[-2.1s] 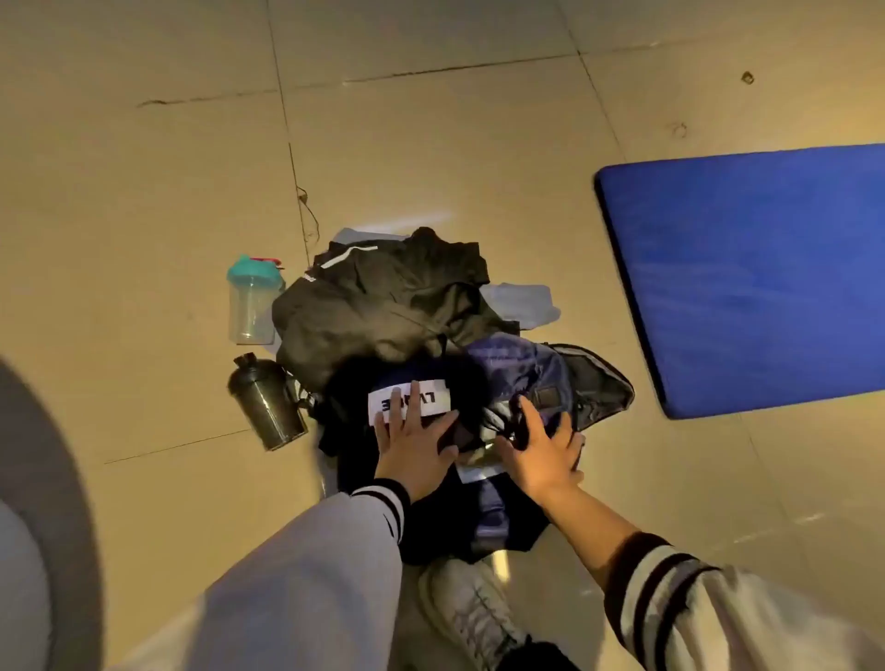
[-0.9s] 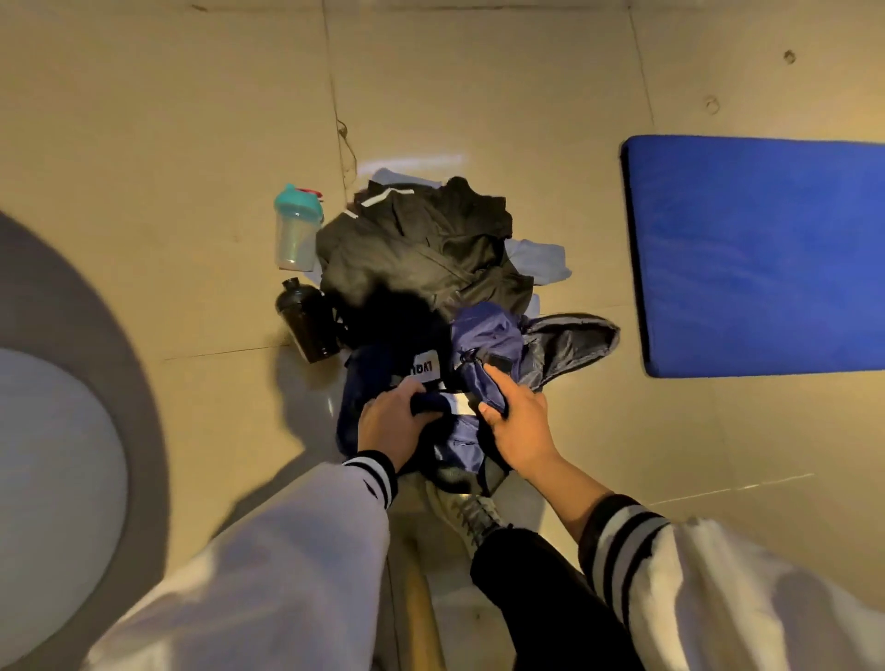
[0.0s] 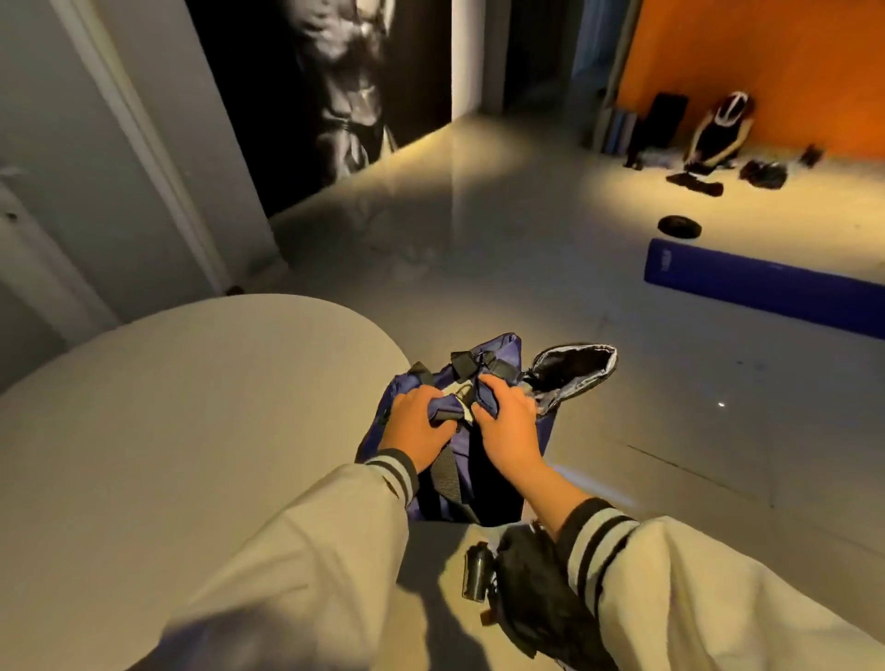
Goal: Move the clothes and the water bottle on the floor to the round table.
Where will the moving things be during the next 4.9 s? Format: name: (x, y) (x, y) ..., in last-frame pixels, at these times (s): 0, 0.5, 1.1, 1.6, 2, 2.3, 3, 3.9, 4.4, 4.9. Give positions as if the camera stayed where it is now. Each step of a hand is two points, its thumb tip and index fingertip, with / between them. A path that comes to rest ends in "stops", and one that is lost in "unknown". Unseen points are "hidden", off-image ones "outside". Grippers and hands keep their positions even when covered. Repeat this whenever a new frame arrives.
navy duffel bag: (463, 429) (201, 451) (103, 525) (113, 521) (59, 517) stops
black shaker bottle: (477, 571) (477, 571) (477, 571) (477, 571) (477, 571) (477, 571) (477, 571) (463, 501) (474, 512) (491, 468)
clear shaker bottle with teal lid: (499, 512) (499, 512) (499, 512) (499, 512) (499, 512) (499, 512) (499, 512) (498, 511) (497, 517) (515, 491)
left hand: (450, 423)/(447, 406) (120, 441)/(111, 421) (37, 575)/(25, 553) (43, 579)/(10, 567) (159, 514)/(168, 496) (353, 502)/(362, 485) (485, 542)/(488, 529) (471, 512)/(453, 487) (481, 524)/(465, 498) (498, 487)/(479, 453)
right hand: (477, 405)/(480, 376) (162, 410)/(158, 385) (83, 535)/(104, 502) (89, 526)/(97, 504) (201, 501)/(205, 499) (379, 500)/(383, 488) (509, 533)/(510, 527) (496, 516)/(506, 505) (489, 522)/(506, 512) (499, 504)/(527, 490)

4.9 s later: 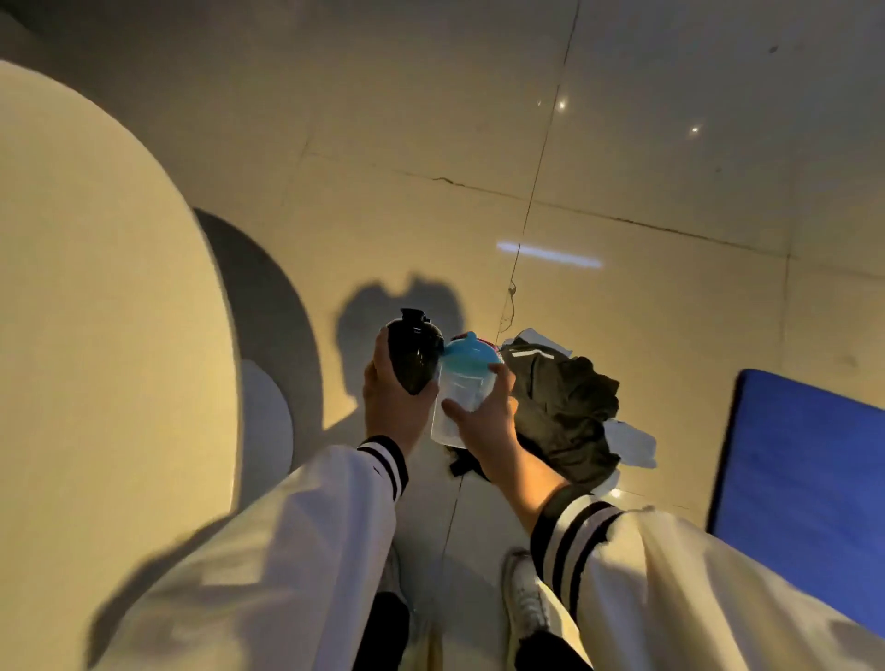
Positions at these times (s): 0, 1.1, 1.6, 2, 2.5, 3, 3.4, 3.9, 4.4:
black shaker bottle: (415, 354) outside outside outside outside stops
clear shaker bottle with teal lid: (465, 386) outside outside outside outside stops
black short-sleeved shirt: (556, 411) (556, 411) (556, 411) (556, 411) (556, 411) (556, 411) (556, 411) (539, 417) (554, 428)
left hand: (435, 381)/(390, 330) outside outside outside outside (518, 470)/(515, 438) (531, 422)/(515, 391) (533, 415)/(519, 391) (556, 417)/(549, 395)
right hand: (442, 408)/(487, 368) outside outside outside outside (562, 472)/(561, 455) (556, 427)/(575, 412) (544, 417)/(567, 404) (571, 408)/(578, 397)

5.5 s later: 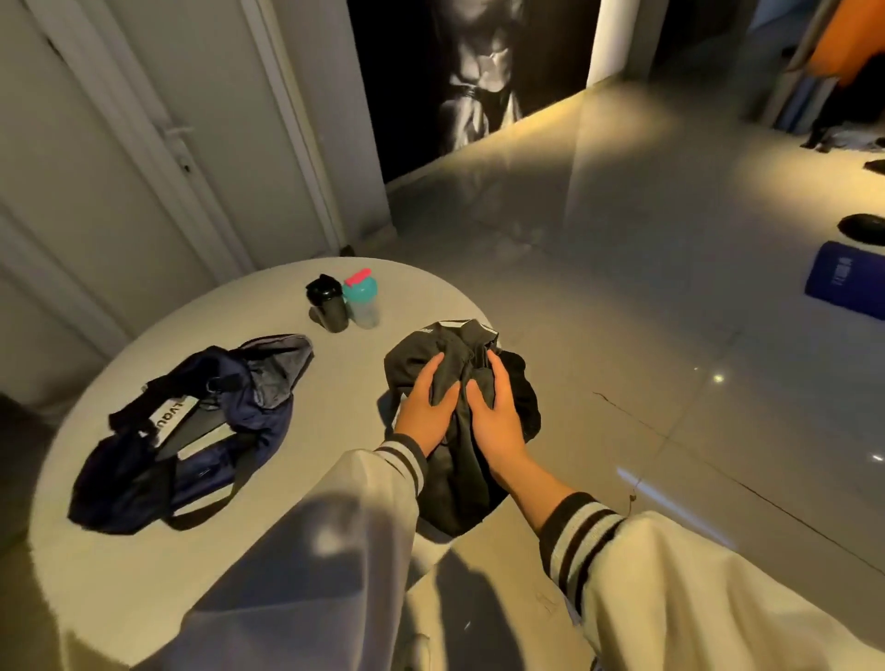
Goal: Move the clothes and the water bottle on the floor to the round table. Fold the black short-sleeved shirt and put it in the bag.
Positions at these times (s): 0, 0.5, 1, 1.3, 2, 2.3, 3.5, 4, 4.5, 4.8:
black short-sleeved shirt: (460, 415) (363, 458) (336, 454) (330, 442) stops
light blue garment: (702, 654) (702, 654) (702, 654) (702, 654) (702, 654) (629, 596) (690, 527) (633, 393) (429, 252) (410, 299)
left hand: (458, 384)/(445, 357) (334, 432)/(317, 406) (405, 408)/(414, 393) (549, 469)/(559, 455) (628, 580)/(625, 557) (628, 590)/(619, 561) (704, 523)/(688, 505) (623, 399)/(612, 378) (440, 243)/(420, 222) (415, 309)/(404, 282)
right hand: (468, 377)/(487, 349) (362, 417)/(372, 399) (434, 431)/(443, 420) (569, 475)/(571, 466) (650, 594)/(662, 600) (649, 610)/(670, 626) (703, 522)/(717, 526) (637, 390)/(644, 377) (445, 251)/(460, 236) (418, 303)/(432, 296)

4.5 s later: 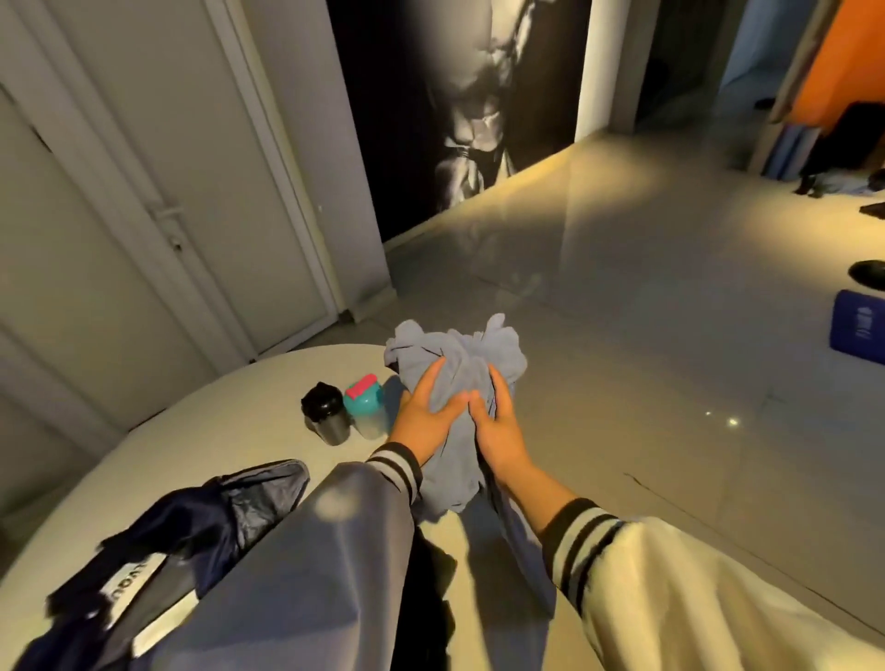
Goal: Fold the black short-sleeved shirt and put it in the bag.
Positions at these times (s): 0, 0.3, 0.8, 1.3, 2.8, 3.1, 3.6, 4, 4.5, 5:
black short-sleeved shirt: (426, 609) (426, 609) (426, 609) (426, 609) (426, 609) (426, 609) (426, 609) (355, 644) outside outside
light blue garment: (456, 408) (432, 440) (453, 503) (440, 501) (452, 496) stops
left hand: (468, 388)/(439, 354) (433, 446)/(417, 408) (476, 524)/(469, 484) (465, 541)/(451, 495) (444, 566)/(448, 545) (417, 670)/(420, 637) outside outside/(326, 662) outside outside
right hand: (472, 391)/(488, 367) (437, 437)/(452, 421) (503, 527)/(520, 515) (467, 504)/(469, 501) (463, 556)/(465, 542) (444, 662)/(440, 637) outside outside/(337, 662) outside outside

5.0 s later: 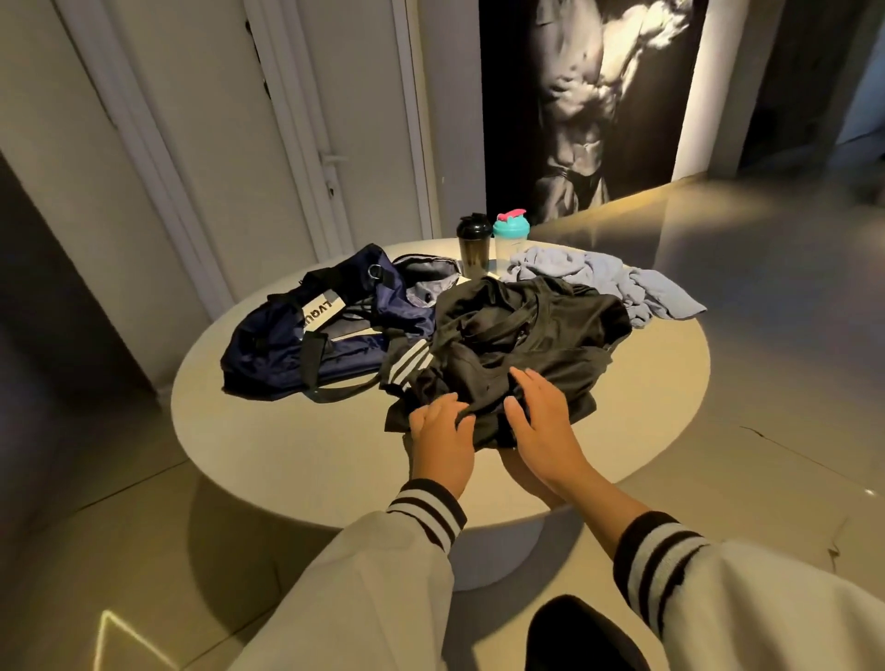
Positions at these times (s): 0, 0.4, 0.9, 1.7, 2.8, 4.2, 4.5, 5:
black short-sleeved shirt: (498, 362) (508, 377) (524, 366) (518, 362) (494, 437) (457, 473) (477, 484) (480, 492)
left hand: (466, 414)/(466, 404) (486, 397)/(487, 393) (542, 373)/(526, 359) (484, 353)/(496, 368) (473, 417)/(472, 432) (425, 440)/(411, 419) (497, 435)/(477, 412) (511, 454)/(496, 415)
right hand: (510, 395)/(514, 370) (537, 385)/(521, 387) (564, 352)/(563, 338) (567, 360)/(560, 356) (505, 430)/(494, 416) (494, 427)/(501, 411) (523, 423)/(531, 406) (511, 412)/(501, 402)

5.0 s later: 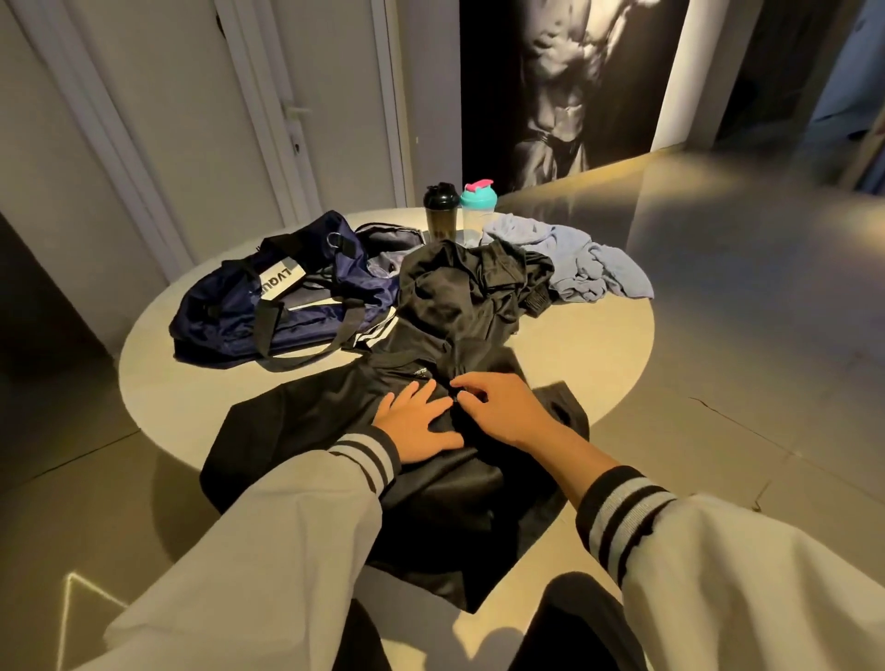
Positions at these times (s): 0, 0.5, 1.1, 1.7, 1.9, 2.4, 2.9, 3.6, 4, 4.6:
black short-sleeved shirt: (436, 463) (427, 470) (446, 470) (462, 475) (468, 474) (457, 464) (456, 468) (457, 467) (458, 470) (441, 461)
left hand: (460, 432)/(449, 393) (436, 425)/(430, 395) (500, 432)/(490, 395) (506, 417)/(494, 387) (501, 404)/(498, 400) (459, 360)/(467, 343) (494, 397)/(498, 393) (487, 383)/(489, 386) (466, 375)/(473, 382) (449, 370)/(470, 368)
right hand: (461, 392)/(453, 381) (480, 385)/(497, 357) (534, 410)/(542, 401) (519, 390)/(526, 386) (541, 384)/(551, 379) (501, 362)/(491, 341) (533, 395)/(532, 380) (555, 406)/(549, 392) (550, 391)/(549, 431) (508, 401)/(514, 389)

